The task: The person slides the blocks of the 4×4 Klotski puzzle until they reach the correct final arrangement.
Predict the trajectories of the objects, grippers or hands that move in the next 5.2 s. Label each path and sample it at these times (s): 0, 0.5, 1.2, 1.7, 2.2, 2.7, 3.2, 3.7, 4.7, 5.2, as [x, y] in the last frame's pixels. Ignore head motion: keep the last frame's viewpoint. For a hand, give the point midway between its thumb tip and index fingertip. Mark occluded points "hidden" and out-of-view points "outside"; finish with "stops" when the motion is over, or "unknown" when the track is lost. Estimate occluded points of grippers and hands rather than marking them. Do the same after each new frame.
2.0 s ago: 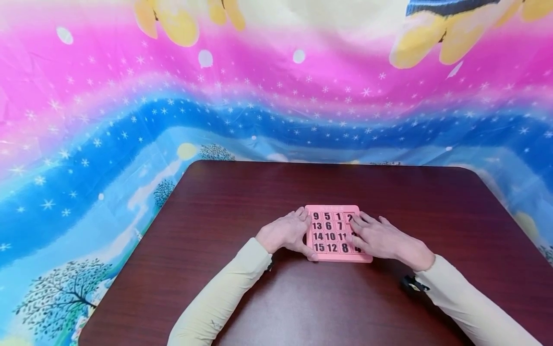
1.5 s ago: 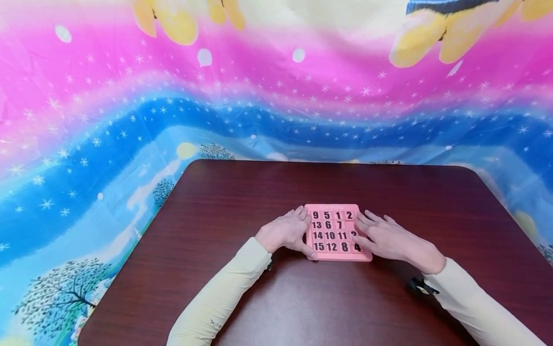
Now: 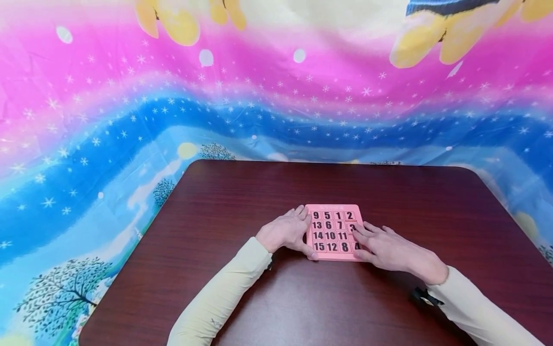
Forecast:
pink tile number 4: [357, 247] [357, 247] [357, 247] [356, 245] [354, 235] stops
right hand: [356, 244] [356, 240] [363, 257] [362, 263] [359, 253] [353, 256] [347, 263] [356, 262] [337, 262] [342, 262]

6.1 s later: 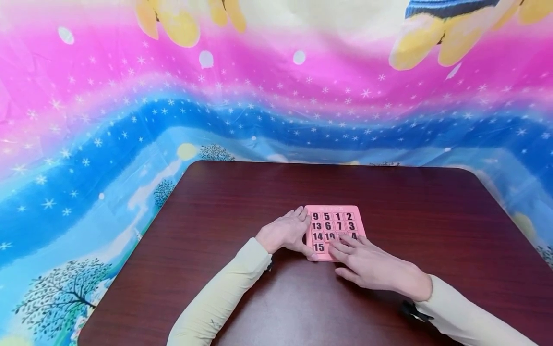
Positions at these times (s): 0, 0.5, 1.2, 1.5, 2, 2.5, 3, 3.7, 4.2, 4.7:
pink tile number 15: [319, 247] [319, 248] [327, 247] stops
pink tile number 14: [317, 236] [317, 236] [317, 236] [317, 236] [317, 236] [317, 237] [318, 245] stops
right hand: [336, 261] [328, 261] [338, 261] [343, 260] [330, 248] [323, 248] [325, 256] [323, 246] [326, 238] [325, 240]

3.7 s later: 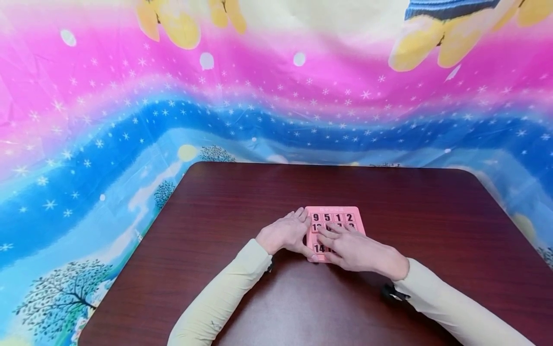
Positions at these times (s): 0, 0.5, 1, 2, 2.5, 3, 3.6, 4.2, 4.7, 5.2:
right hand: [324, 247] [326, 239] [325, 240] [327, 251] [326, 234] [325, 229] [324, 231] [325, 238] [327, 242] [333, 228]

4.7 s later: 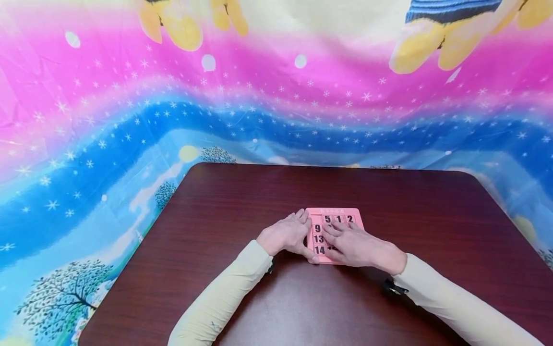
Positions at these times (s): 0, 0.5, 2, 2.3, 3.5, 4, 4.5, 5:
right hand: [328, 244] [334, 229] [327, 228] [336, 228] [331, 230] [340, 228] [351, 229] [348, 230]

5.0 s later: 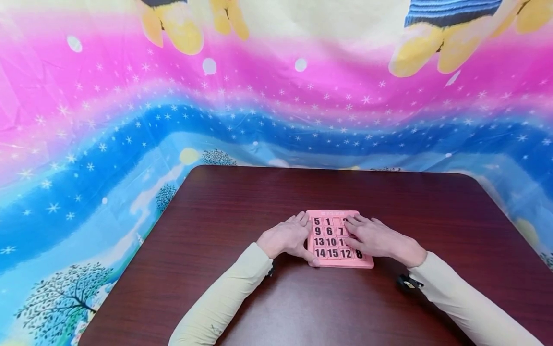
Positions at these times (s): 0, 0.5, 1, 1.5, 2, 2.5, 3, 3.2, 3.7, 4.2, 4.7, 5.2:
pink tile number 4: hidden hidden [355, 242] [355, 242] [355, 242] [355, 242] [355, 242] [355, 241] [354, 235] stops
right hand: [348, 232] [340, 232] [354, 243] [357, 244] [355, 235] [356, 243] [361, 258] [361, 259] [360, 252] [360, 247] [362, 265] [363, 270]

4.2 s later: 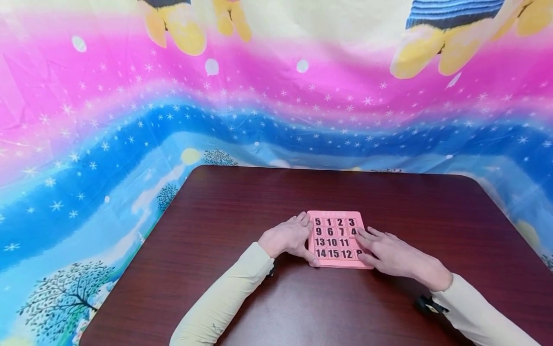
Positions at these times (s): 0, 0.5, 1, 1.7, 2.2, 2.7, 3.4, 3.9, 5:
pink tile number 8: [359, 254] [359, 254] [359, 252] [356, 241] stops
pink tile number 12: [347, 254] [347, 254] [347, 254] [347, 254] [347, 254] [347, 253] [358, 253] hidden hidden
pink tile number 15: [334, 254] [334, 254] [334, 254] [334, 254] [334, 254] [334, 254] [334, 254] [334, 254] [345, 253]
right hand: [361, 248] [363, 265] [364, 270] [361, 256] [352, 266] [352, 268] [362, 267] [343, 266] [351, 267]

